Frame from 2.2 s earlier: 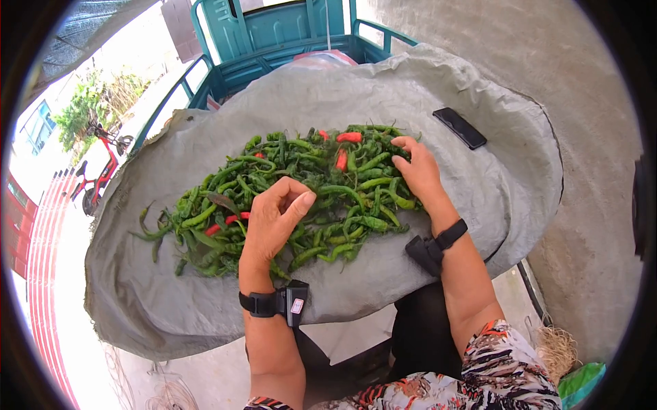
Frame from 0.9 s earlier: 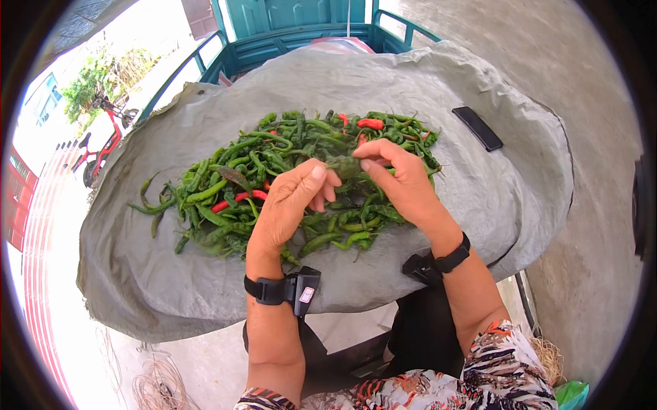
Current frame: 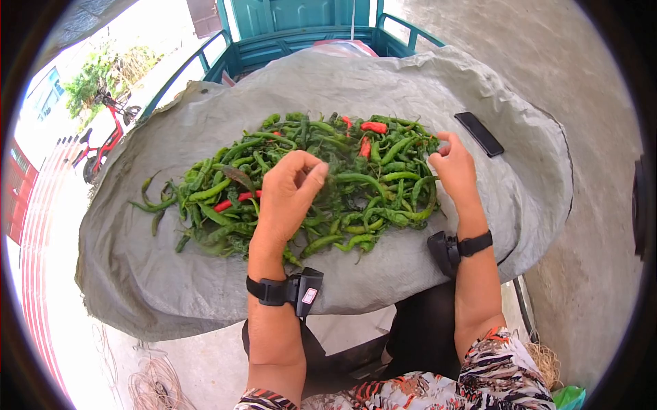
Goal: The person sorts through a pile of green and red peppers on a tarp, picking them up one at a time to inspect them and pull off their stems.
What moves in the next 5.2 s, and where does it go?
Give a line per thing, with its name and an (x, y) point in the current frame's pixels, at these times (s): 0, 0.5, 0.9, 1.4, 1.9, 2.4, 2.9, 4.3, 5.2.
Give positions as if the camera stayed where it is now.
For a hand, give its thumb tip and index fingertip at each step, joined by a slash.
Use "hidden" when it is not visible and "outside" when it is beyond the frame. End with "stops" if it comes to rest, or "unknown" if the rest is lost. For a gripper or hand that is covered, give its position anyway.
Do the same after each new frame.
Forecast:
wrinkled dark green pepper: hidden (388, 153) (367, 163) (355, 162) hidden hidden hidden hidden hidden
left hand: (322, 172)/(317, 173) (304, 173)/(306, 166) (333, 179)/(328, 172) (328, 174)/(325, 176) (321, 174)/(319, 169) (322, 175)/(321, 170) (323, 165)/(318, 146) (303, 167)/(302, 158) (327, 164)/(324, 148)
right hand: (434, 156)/(438, 136) (386, 161)/(382, 146) (366, 171)/(361, 158) (378, 159)/(376, 151) (428, 157)/(430, 141) (430, 157)/(429, 147) (406, 143)/(402, 125) (418, 143)/(417, 136) (416, 133)/(418, 120)

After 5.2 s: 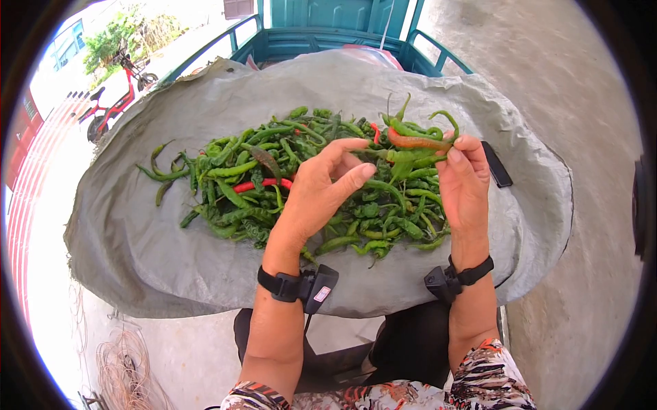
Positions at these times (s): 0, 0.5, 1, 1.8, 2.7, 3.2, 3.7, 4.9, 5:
curved orange-green pepper: (415, 141) (405, 147) (419, 143) (441, 145) (395, 138) (306, 121) stops
long light green pepper: (409, 157) (396, 158) (368, 154) hidden hidden hidden hidden hidden hidden
slender green pepper: (429, 161) (425, 166) (435, 167) (443, 167) (414, 170) (426, 161) (427, 161) (434, 142) (443, 142)
left hand: (368, 166)/(364, 150) (355, 157)/(355, 170) (303, 136)/(315, 154) (349, 171)/(353, 143) (355, 170)/(358, 158) (374, 180)/(366, 159) (383, 194)/(380, 196) (338, 156)/(329, 150) (335, 153)/(326, 142)
right hand: (455, 154)/(459, 143) (443, 156)/(443, 144) (447, 144)/(442, 136) (473, 147)/(467, 133) (442, 140)/(434, 128) (461, 139)/(451, 123) (470, 138)/(459, 117) (434, 148)/(436, 135) (449, 142)/(447, 131)

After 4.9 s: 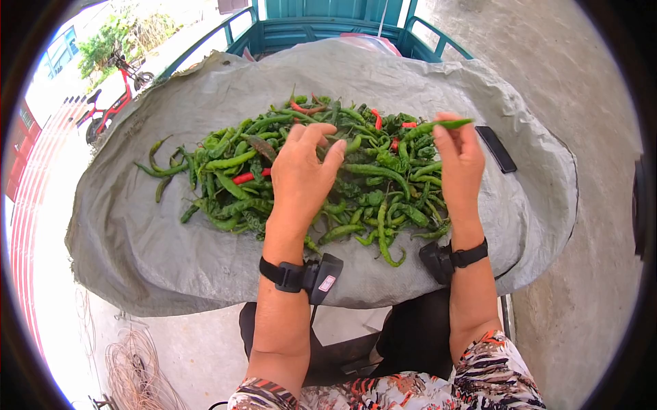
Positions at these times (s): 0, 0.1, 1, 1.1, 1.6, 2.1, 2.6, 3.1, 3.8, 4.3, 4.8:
bunch of wrinkled green peppers: hidden hidden hidden hidden (443, 136) (413, 137) (398, 148) (416, 151) hidden hidden hidden
left hand: (338, 143)/(330, 136) (335, 140)/(325, 129) (331, 141)/(324, 149) (327, 141)/(318, 141) (332, 135)/(327, 128) (358, 148)/(353, 131) (369, 158)/(357, 161) (353, 144)/(339, 130) (326, 127)/(328, 130) (325, 135)/(324, 127) (326, 135)/(328, 128)
right hand: (437, 132)/(438, 118) (453, 125)/(450, 114) (454, 135)/(456, 126) (432, 146)/(438, 128) (436, 138)/(440, 125) (433, 132)/(421, 119) (407, 142)/(398, 134) (415, 136)/(409, 130) (448, 131)/(448, 122) (443, 139)/(440, 132) (437, 150)/(438, 145)

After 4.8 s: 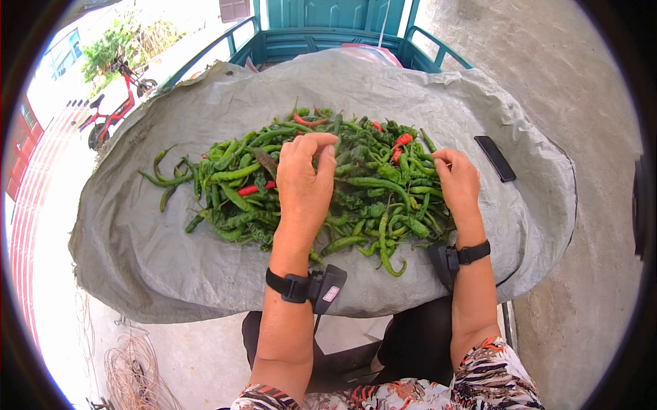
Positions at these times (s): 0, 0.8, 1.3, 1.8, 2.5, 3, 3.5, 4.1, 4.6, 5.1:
long straight green pepper: hidden hidden hidden hidden (386, 156) (378, 150) (362, 198) stops
plump red pepper: (403, 139) (403, 139) (403, 139) (403, 139) (403, 139) (403, 139) (403, 139) (398, 138) (363, 149) (340, 164)
bunch of crinkled bright green peppers: hidden hidden hidden hidden hidden hidden hidden hidden (361, 141) (377, 151)
left hand: (329, 149)/(331, 142) (367, 170)/(356, 168) (305, 138)/(293, 125) (322, 148)/(322, 139) (362, 169)/(354, 158) (336, 149)/(333, 162) (321, 152)/(319, 145) (332, 157)/(330, 153) (362, 163)/(347, 146) (351, 167)/(344, 154)
right hand: (437, 161)/(437, 157) (372, 179)/(373, 135) (435, 143)/(439, 136) (436, 148)/(441, 144) (372, 161)/(373, 151) (387, 159)/(372, 159) (408, 128)/(419, 113) (399, 125)/(406, 131) (374, 125)/(377, 125) (403, 134)/(393, 138)

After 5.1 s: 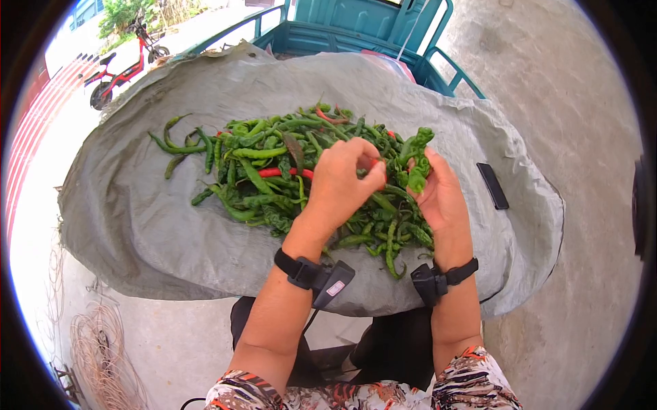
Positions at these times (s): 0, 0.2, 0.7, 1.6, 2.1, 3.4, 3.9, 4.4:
bunch of crinkled bright green peppers: (417, 159) (424, 160) (422, 160) (430, 153) (365, 161) (365, 161) hidden hidden
left hand: (378, 169)/(373, 156) (370, 156)/(370, 133) (405, 195)/(403, 168) (391, 171)/(386, 159) (341, 141)/(340, 125) (336, 136)/(337, 130) (356, 147)/(344, 125) (355, 145)/(347, 133)
right hand: (429, 149)/(419, 150) (434, 151)/(421, 151) (430, 150)/(427, 148) (427, 152)/(415, 143) (443, 145)/(443, 138) (424, 134)/(429, 119) (392, 139)/(394, 136) (397, 156)/(396, 144)

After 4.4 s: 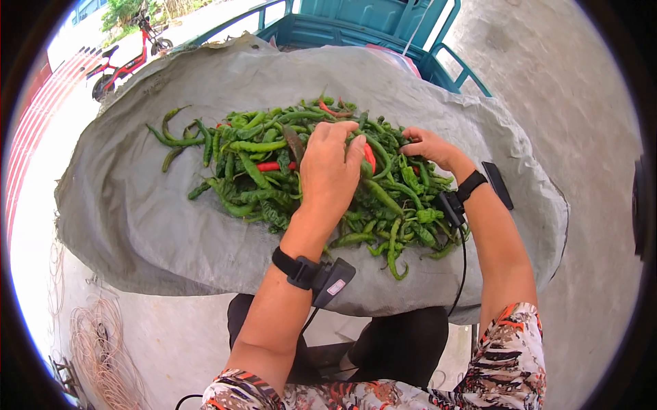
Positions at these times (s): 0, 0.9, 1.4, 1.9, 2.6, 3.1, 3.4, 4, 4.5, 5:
pointed red pepper: (396, 133) (389, 138) (399, 142) (411, 142) (384, 125) (348, 118) (335, 108) stops
wrinkled dark green pepper: hidden (398, 160) (394, 165) (395, 160) (393, 161) (399, 165) (399, 162) (387, 138) hidden hidden
smooth stubby green pepper: hidden (405, 126) (410, 136) (426, 136) (425, 137) (425, 139) (428, 140) (437, 135) (394, 150) (375, 143)
left hand: (358, 139)/(350, 127) (376, 150)/(374, 135) (384, 153)/(384, 142) (381, 140)/(380, 137) (370, 135)/(370, 129) (348, 119)/(338, 107) (379, 150)/(376, 139) (356, 132)/(346, 133) (378, 139)/(370, 127) (347, 125)/(349, 124)
right hand: (401, 152)/(401, 139) (382, 169)/(394, 136) (411, 158)/(409, 147) (415, 161)/(417, 148) (416, 163)/(422, 146) (420, 162)/(423, 148) (422, 162)/(426, 147) (418, 165)/(423, 149) (405, 184)/(397, 171) (401, 184)/(390, 179)

